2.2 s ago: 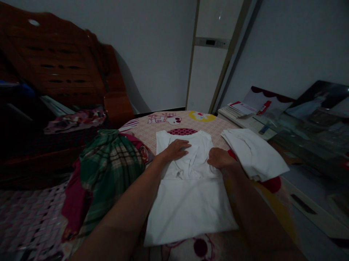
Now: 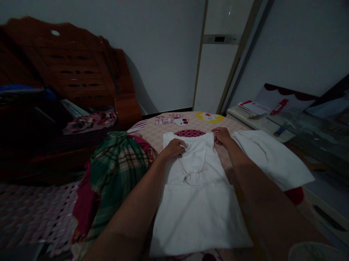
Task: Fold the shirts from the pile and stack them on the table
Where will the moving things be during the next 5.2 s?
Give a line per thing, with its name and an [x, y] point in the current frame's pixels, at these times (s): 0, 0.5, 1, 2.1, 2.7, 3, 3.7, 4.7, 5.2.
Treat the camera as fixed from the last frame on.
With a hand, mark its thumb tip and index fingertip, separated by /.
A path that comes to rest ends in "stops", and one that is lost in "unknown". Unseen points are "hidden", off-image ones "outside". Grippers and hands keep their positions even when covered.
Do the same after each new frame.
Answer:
left hand: [183, 151]/[186, 150] [184, 146]/[186, 146] [185, 144]/[186, 143] [182, 144]/[184, 143] [183, 143]/[185, 142] [182, 143]/[184, 143] [180, 145]/[182, 141] [190, 153]/[189, 154] [192, 164]/[192, 163]

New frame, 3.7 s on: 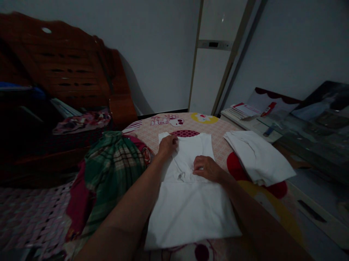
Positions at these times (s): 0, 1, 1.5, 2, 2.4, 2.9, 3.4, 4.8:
left hand: [175, 145]/[177, 141] [185, 152]/[183, 153] [186, 163]/[187, 162] [181, 159]/[180, 156] [179, 169]/[185, 163] [177, 168]/[181, 164] [177, 168]/[181, 164] [174, 155]/[177, 155]
right hand: [192, 172]/[196, 175] [193, 164]/[193, 166] [195, 163]/[192, 164] [184, 172]/[183, 173] [189, 167]/[185, 167] [185, 170]/[185, 172] [180, 171]/[183, 170] [184, 170]/[182, 171]

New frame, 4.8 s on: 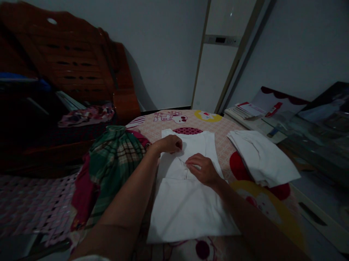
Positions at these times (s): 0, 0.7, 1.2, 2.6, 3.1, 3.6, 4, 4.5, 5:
left hand: [177, 152]/[180, 152] [179, 155]/[179, 154] [174, 147]/[178, 145] [148, 114]/[148, 114] [170, 137]/[174, 133] [173, 138]/[178, 136] [176, 142]/[179, 134] [176, 135]/[178, 127] [193, 102]/[195, 105]
right hand: [186, 167]/[184, 168] [194, 165]/[188, 167] [198, 167]/[194, 167] [194, 170]/[195, 172] [194, 169]/[195, 172] [193, 169]/[195, 172] [193, 169]/[196, 172] [194, 168]/[195, 172] [213, 175]/[210, 172]

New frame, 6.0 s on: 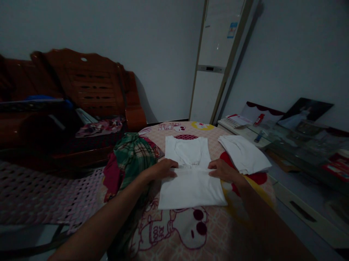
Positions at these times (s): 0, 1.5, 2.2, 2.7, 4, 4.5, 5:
white T-shirt: [190, 170] [187, 158] [187, 158] [186, 160] [188, 159] [188, 159] [189, 156]
left hand: [175, 175]/[176, 174] [185, 151]/[185, 144] [189, 160]/[189, 153] [168, 148]/[167, 143] [169, 149]/[167, 143] [175, 151]/[173, 147] [168, 145]/[169, 139]
right hand: [211, 174]/[210, 174] [192, 153]/[192, 147] [190, 159]/[190, 152] [194, 156]/[194, 151] [206, 149]/[206, 146] [206, 152]/[205, 147] [211, 147]/[208, 143]

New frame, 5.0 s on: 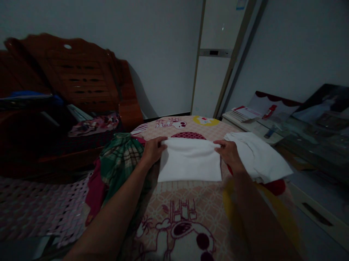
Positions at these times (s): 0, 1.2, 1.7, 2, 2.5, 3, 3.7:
white T-shirt: [190, 159] [194, 142] [191, 161] [191, 161] [192, 161] [193, 161] [193, 186]
left hand: [166, 146]/[167, 139] [164, 146]/[168, 142] [167, 173]/[167, 174] [168, 170]/[168, 170] [172, 166]/[171, 157] [172, 169]/[179, 157] unknown
right hand: [216, 149]/[213, 143] [224, 148]/[221, 144] [220, 169]/[219, 170] [219, 168]/[217, 165] [217, 164]/[215, 157] [217, 167]/[214, 161] [220, 168]/[216, 159]

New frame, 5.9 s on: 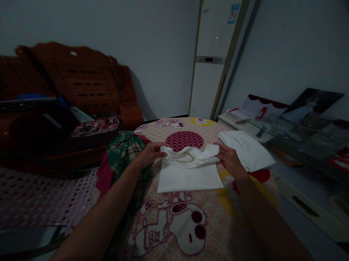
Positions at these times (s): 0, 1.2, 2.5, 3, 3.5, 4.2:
white T-shirt: [190, 167] [191, 174] stops
left hand: [169, 156]/[172, 149] [189, 166]/[194, 167] [190, 166]/[196, 158] [190, 173]/[201, 167] [184, 160]/[189, 158] [171, 158]/[170, 159]
right hand: [215, 155]/[213, 143] [214, 157]/[220, 165] [213, 158]/[216, 160] [214, 157]/[216, 159] [197, 166]/[192, 158] [193, 170]/[188, 159]

